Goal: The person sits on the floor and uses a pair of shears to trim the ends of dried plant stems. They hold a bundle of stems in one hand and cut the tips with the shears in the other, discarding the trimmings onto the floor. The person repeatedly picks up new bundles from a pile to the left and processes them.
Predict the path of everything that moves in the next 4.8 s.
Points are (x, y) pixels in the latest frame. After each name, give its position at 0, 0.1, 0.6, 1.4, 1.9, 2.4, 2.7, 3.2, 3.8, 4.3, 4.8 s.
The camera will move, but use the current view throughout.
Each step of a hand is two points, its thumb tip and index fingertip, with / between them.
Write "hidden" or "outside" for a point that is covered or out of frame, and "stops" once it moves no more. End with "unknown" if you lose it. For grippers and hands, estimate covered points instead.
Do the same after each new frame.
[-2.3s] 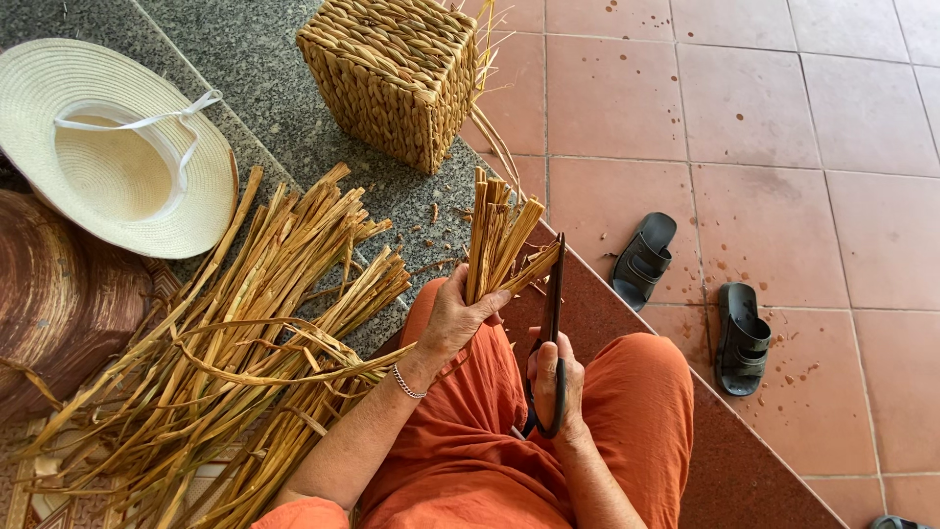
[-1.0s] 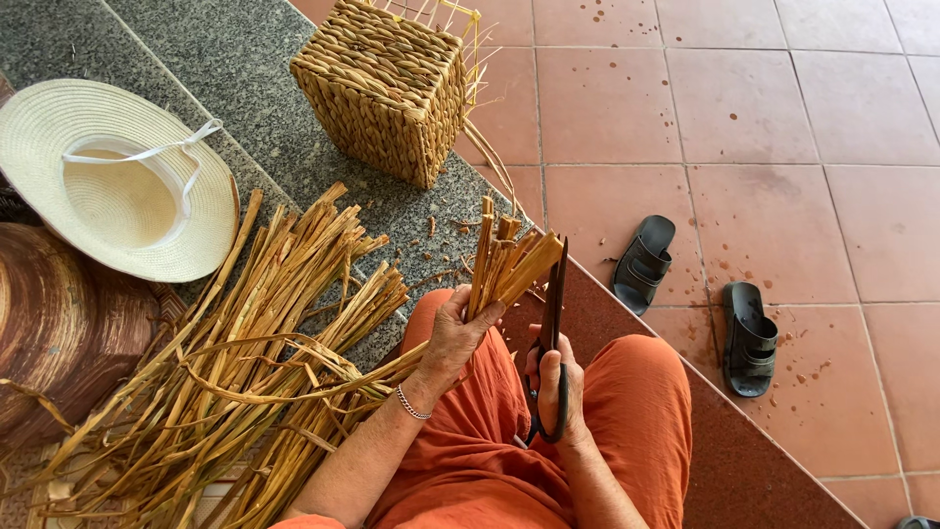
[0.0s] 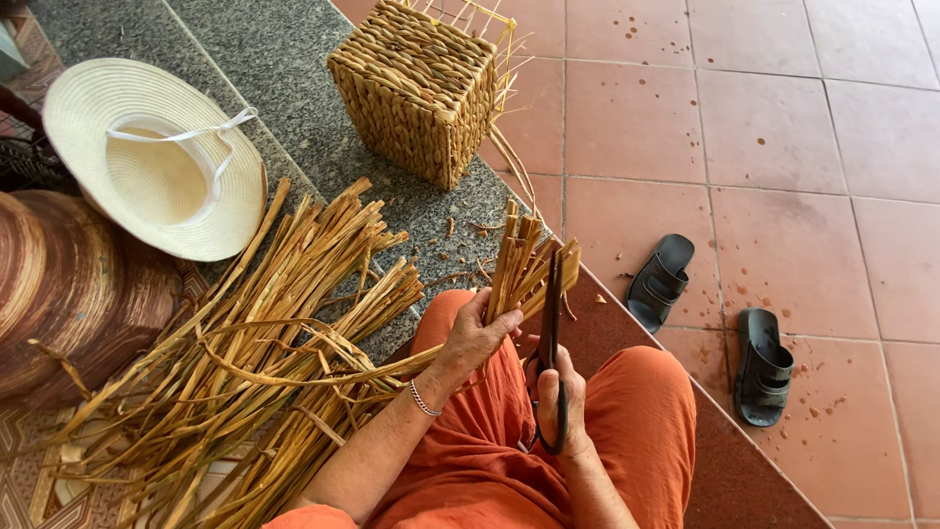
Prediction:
black metal shears: (549, 350) (543, 347) (552, 350) (554, 352) (554, 351) (561, 346) (551, 354) (566, 346) (565, 347) (571, 341) (558, 351)
bundle of dried plant stems: (492, 320) (491, 322) (502, 324) (490, 315) (489, 317) (492, 318) (502, 324) stops
left hand: (518, 313)/(518, 303) (523, 320)/(518, 303) (520, 316)/(530, 302) (521, 320)/(511, 295) (521, 322)/(510, 294) (524, 324)/(515, 301) (530, 327)/(521, 301) (518, 311)/(526, 311) (525, 317)/(528, 332) (536, 332)/(528, 323) (527, 317)/(518, 302)
right hand: (549, 368)/(536, 337) (542, 368)/(531, 335) (547, 364)/(542, 336) (550, 360)/(543, 337) (548, 361)/(547, 335) (556, 357)/(540, 349) (547, 374)/(548, 339) (562, 364)/(551, 337) (564, 360)/(551, 338) (569, 354)/(551, 347) (553, 364)/(551, 335)

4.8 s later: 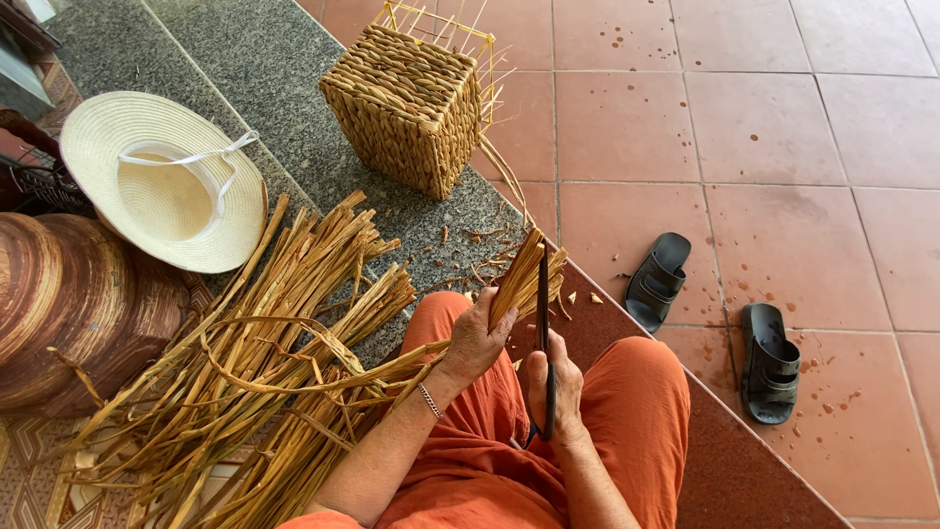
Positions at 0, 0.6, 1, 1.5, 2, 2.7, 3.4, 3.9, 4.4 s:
black metal shears: (543, 338) (547, 334) (555, 335) (633, 316) (613, 335) (605, 334) (617, 324) (495, 312) (546, 304)
bundle of dried plant stems: (496, 316) (503, 322) (502, 321) (487, 324) (489, 326) (483, 316) (357, 76) (349, 193) (425, 326)
left hand: (513, 309)/(505, 295) (524, 329)/(511, 307) (519, 335)/(510, 301) (511, 346)/(512, 310) (514, 345)/(508, 330) (506, 327)/(504, 316) outside (325, 168)/(310, 126) (306, 337)/(323, 334)
right hand: (537, 349)/(538, 324) (535, 349)/(541, 326) (553, 347)/(538, 339) (602, 330)/(630, 287) (592, 342)/(615, 298) (584, 342)/(606, 299) (604, 337)/(581, 321) (499, 329)/(494, 334) (557, 308)/(532, 320)

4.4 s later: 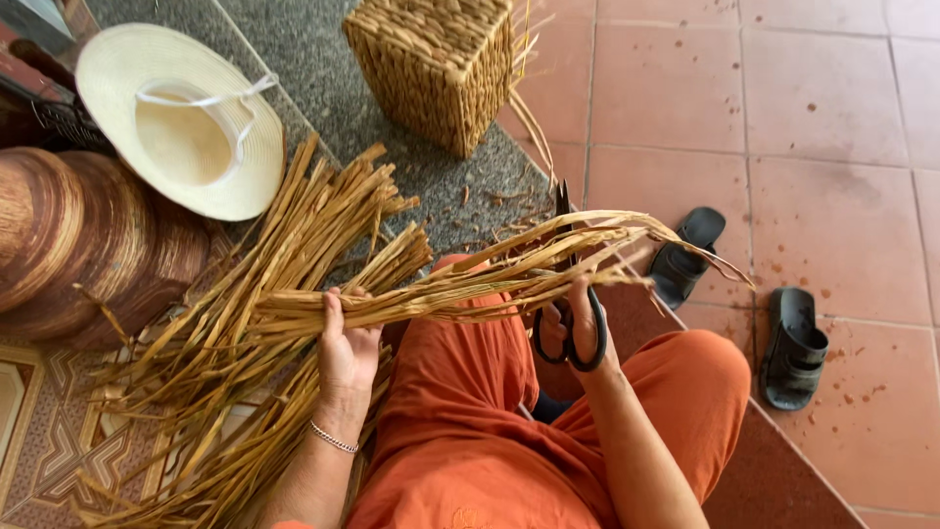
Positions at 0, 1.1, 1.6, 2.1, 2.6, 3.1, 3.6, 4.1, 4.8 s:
black metal shears: (567, 279) (554, 302) (570, 360) (571, 349) (565, 354) (560, 355) (593, 325) (607, 328) (614, 324)
bundle of dried plant stems: (441, 294) (481, 301) (450, 291) (458, 289) (465, 291) (473, 293) (476, 313) stops
left hand: (322, 297)/(338, 295) (514, 315)/(512, 299) (488, 263)/(492, 280) (494, 278)/(498, 286) (493, 274)/(502, 274) (502, 281)/(511, 272) (513, 313)/(521, 310) (514, 315)/(519, 312) (522, 325)/(527, 285)
right hand: (578, 284)/(551, 295) (543, 311)/(534, 313) (553, 367)/(564, 346) (555, 361)/(569, 330) (550, 363)/(559, 332) (546, 361)/(552, 345) (600, 340)/(586, 306) (599, 334)/(595, 324) (616, 339)/(608, 304)

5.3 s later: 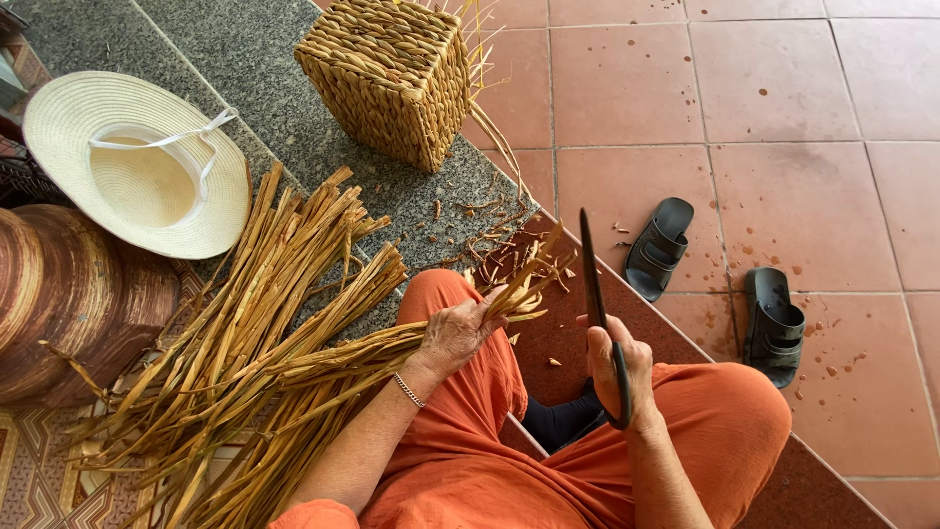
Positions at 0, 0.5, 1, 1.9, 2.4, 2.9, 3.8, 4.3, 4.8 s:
black metal shears: (598, 320) (566, 336) (576, 332) (559, 329) (562, 334) (554, 339) (627, 314) (547, 337) (570, 321)
bundle of dried plant stems: (463, 326) (453, 319) (454, 318) (451, 315) (454, 320) (455, 321) (440, 309) (424, 328) (422, 325)
left hand: (504, 323)/(502, 282) (499, 304)/(492, 262) (493, 299)/(492, 264) (488, 296)/(484, 259) (495, 304)/(493, 265) (494, 307)/(494, 273) (477, 305)/(483, 296) (461, 331)/(476, 306) (458, 323)/(470, 314)
right hand: (589, 331)/(584, 319) (549, 354)/(572, 325) (556, 346)/(581, 319) (540, 359)/(571, 321) (545, 347)/(566, 326) (541, 354)/(554, 325) (656, 322)/(594, 314) (579, 329)/(527, 344) (587, 326)/(547, 336)

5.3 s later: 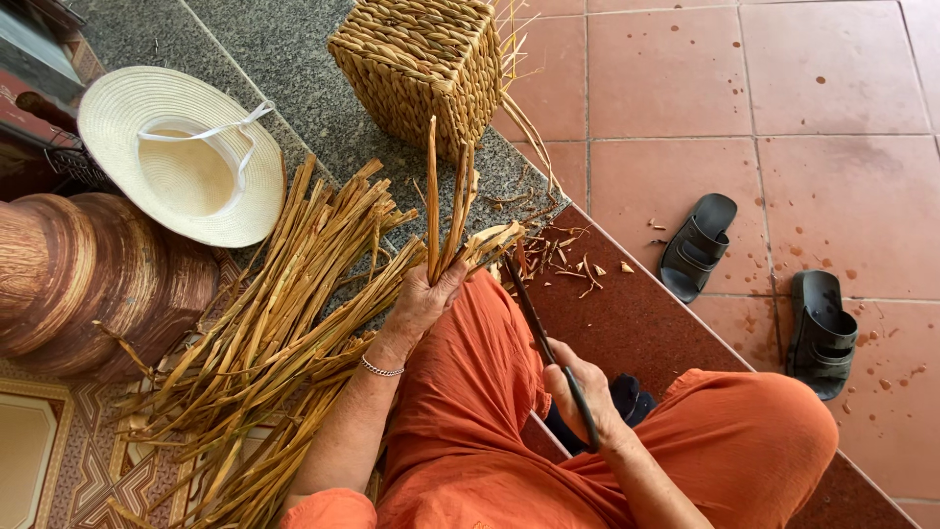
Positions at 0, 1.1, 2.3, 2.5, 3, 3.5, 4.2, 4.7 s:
black metal shears: (545, 350) (543, 347) (607, 295) (651, 287) (699, 289) (695, 293) (644, 306) (548, 313)
bundle of dried plant stems: (432, 285) (452, 290) (421, 286) (436, 284) (452, 289) (414, 277) (375, 272) (371, 274)
left hand: (461, 268)/(463, 291) (486, 280)/(487, 294) (432, 277)/(437, 290) (442, 278)/(442, 294) (444, 280)/(451, 288) (414, 257)/(419, 269) (386, 246)/(402, 243) (392, 247)/(405, 261)
right hand: (550, 366)/(542, 341) (546, 358)/(531, 342) (643, 304)/(577, 288) (678, 307)/(620, 274) (741, 323)/(675, 267) (726, 315)/(658, 284) (683, 311)/(609, 300) (587, 308)/(524, 328)

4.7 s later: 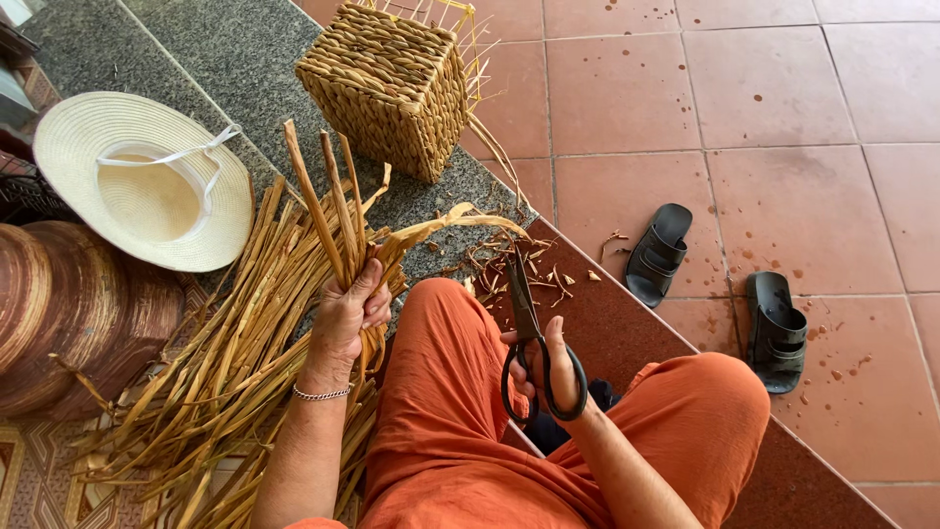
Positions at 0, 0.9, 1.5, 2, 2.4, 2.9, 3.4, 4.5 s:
black metal shears: (527, 326) (551, 316) (540, 307) (535, 303) (533, 306) (536, 311) (536, 313) (526, 303)
bundle of dried plant stems: (355, 291) (271, 301) (24, 522) (214, 523) outside outside outside hidden
bundle of dried plant stems: (360, 342) (360, 342) (360, 342) (360, 342) (360, 342) (241, 375) (226, 364) (268, 336)
left hand: (373, 265)/(386, 278) (341, 276)/(331, 240) outside outside (275, 454)/(276, 456) (359, 346)/(332, 320) (336, 327)/(324, 321) (397, 312)/(384, 295)
right hand: (565, 319)/(505, 341) (572, 297)/(529, 321) (553, 285)/(520, 314) (549, 281)/(518, 312) (540, 291)/(518, 316) (539, 300)/(520, 321) (538, 302)/(520, 322) (528, 307)/(510, 309)

